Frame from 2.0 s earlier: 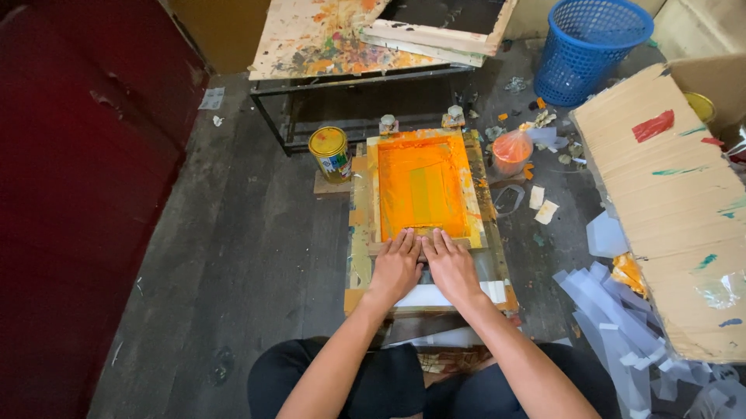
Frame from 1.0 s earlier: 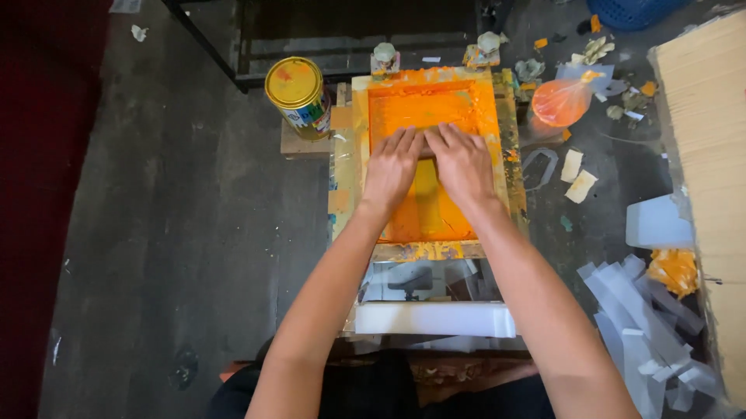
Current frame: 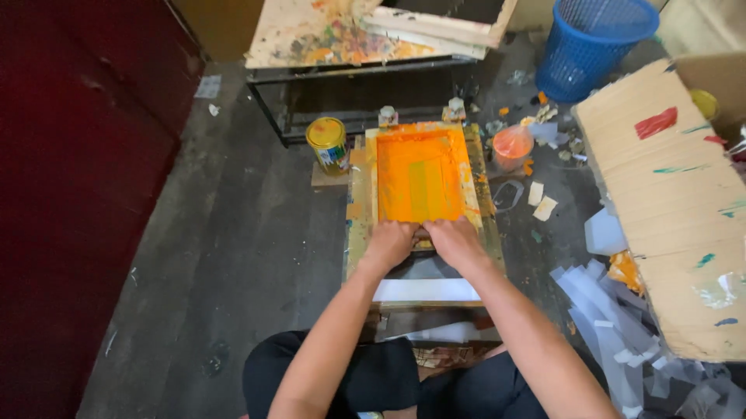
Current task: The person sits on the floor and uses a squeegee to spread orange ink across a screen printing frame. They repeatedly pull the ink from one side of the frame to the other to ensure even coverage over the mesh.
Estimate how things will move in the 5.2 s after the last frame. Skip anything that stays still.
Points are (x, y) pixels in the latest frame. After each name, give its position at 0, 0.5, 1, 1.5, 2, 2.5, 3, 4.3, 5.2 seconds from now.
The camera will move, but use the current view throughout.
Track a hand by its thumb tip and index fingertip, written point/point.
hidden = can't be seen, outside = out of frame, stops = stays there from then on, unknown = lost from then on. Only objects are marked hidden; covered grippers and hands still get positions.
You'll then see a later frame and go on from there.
wooden squeegee: (422, 232) (419, 242) (418, 243) (421, 241) (422, 235) (418, 181) (413, 167) (422, 241) (422, 237)
left hand: (413, 240)/(418, 232) (421, 267)/(418, 239) (420, 266)/(419, 240) (421, 264)/(420, 238) (421, 251)/(423, 229) (410, 185)/(417, 173) (403, 166)/(409, 159) (423, 270)/(420, 238) (421, 268)/(420, 234)
right hand: (435, 230)/(424, 231) (430, 253)/(424, 237) (433, 252)/(423, 238) (432, 251)/(424, 238) (433, 244)/(425, 233) (426, 179)/(418, 170) (422, 165)/(415, 158) (434, 258)/(426, 237) (434, 251)/(425, 235)

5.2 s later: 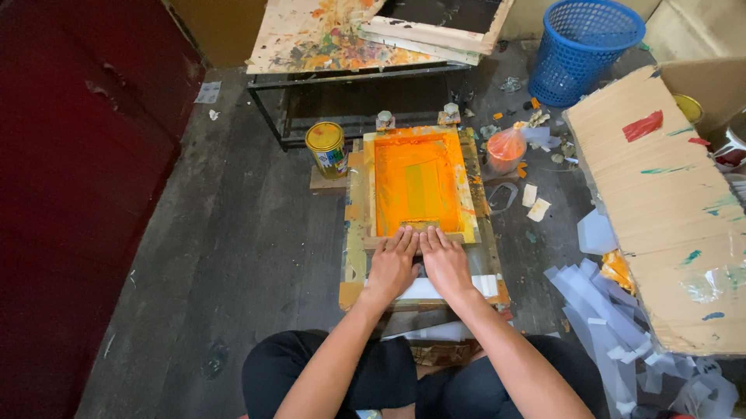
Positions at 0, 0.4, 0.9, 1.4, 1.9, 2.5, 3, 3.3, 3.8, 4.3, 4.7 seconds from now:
wooden squeegee: (418, 237) (418, 236) (418, 229) (410, 170) (411, 187) (416, 232) (415, 240) (416, 239) (416, 238) (417, 234) (416, 219)
left hand: (419, 267)/(417, 235) (420, 262)/(418, 232) (412, 232)/(415, 221) (401, 167)/(406, 159) (403, 187)/(406, 186) (408, 240)/(404, 238) (417, 260)/(414, 235) (415, 259)/(414, 236) (415, 258)/(415, 234) (410, 242)/(416, 230) (409, 218)/(415, 208)
right hand: (430, 251)/(422, 235) (430, 247)/(421, 233) (428, 235)/(418, 218) (423, 173)/(410, 161) (422, 187)/(411, 183) (428, 232)/(420, 229) (425, 247)/(418, 236) (427, 251)/(419, 237) (425, 255)/(418, 235) (428, 245)/(419, 232) (424, 218)/(416, 207)

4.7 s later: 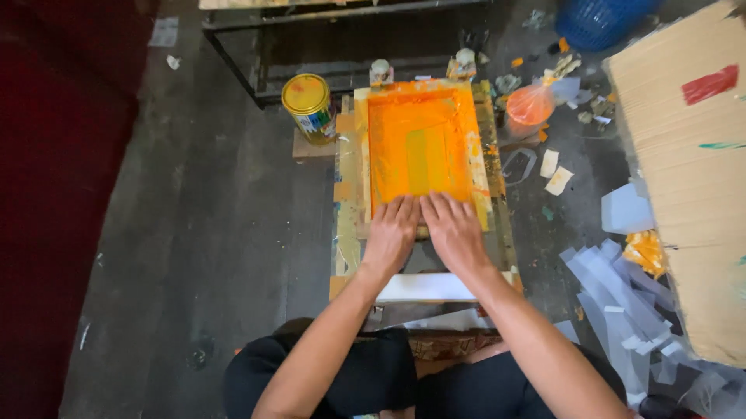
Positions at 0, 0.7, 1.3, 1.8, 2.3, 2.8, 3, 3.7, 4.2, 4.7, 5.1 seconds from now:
wooden squeegee: (421, 216) (410, 142) (418, 203) (422, 235) (420, 239) (421, 238) (421, 234) (423, 204) (412, 139) (415, 169) (419, 217)
orange-inked screen printing frame: (420, 156) (413, 149) (419, 160) (424, 174) (423, 177) (425, 172) (423, 169) (417, 157) (413, 149) (415, 154) (420, 160)
left hand: (412, 214)/(419, 202) (400, 140)/(406, 131) (405, 207)/(409, 208) (421, 259)/(419, 233) (415, 263)/(418, 237) (411, 262)/(418, 236) (411, 259)/(418, 234) (413, 206)/(420, 194) (401, 136)/(408, 126) (401, 171)/(405, 167) (407, 229)/(413, 219)
right hand: (431, 216)/(421, 200) (421, 138)/(410, 129) (432, 203)/(424, 206) (433, 252)/(425, 237) (434, 261)/(424, 240) (434, 257)/(426, 237) (435, 256)/(427, 236) (434, 203)/(424, 195) (427, 139)/(413, 125) (431, 167)/(415, 164) (438, 217)/(420, 211)

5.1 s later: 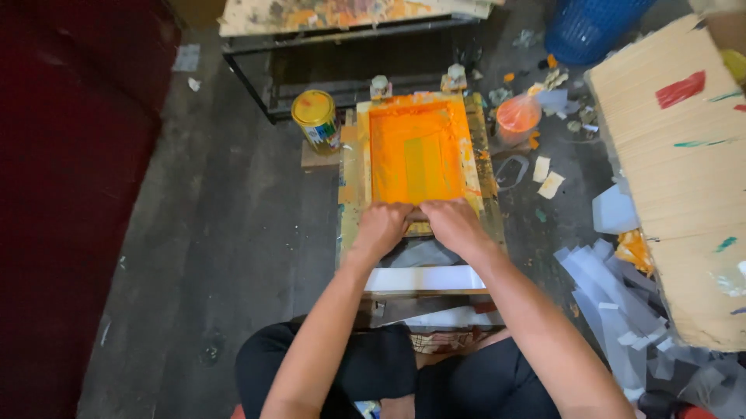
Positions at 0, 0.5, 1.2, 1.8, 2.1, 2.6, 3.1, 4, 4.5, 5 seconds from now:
wooden squeegee: (416, 213) (418, 232) (418, 233) (418, 226) (417, 217) (408, 148) (412, 164) (417, 228) stops
left hand: (404, 223)/(410, 214) (415, 252)/(415, 226) (413, 254)/(415, 229) (414, 248)/(415, 222) (412, 219)/(416, 209) (400, 145)/(406, 137) (400, 162)/(405, 164) (418, 252)/(414, 226) (414, 268)/(411, 235) (394, 259)/(393, 233)
right hand: (433, 213)/(417, 208) (424, 253)/(420, 226) (428, 252)/(422, 227) (430, 242)/(421, 221) (430, 222)/(415, 210) (421, 152)/(409, 138) (425, 167)/(412, 159) (422, 253)/(421, 230) (428, 252)/(418, 227) (425, 244)/(416, 224)

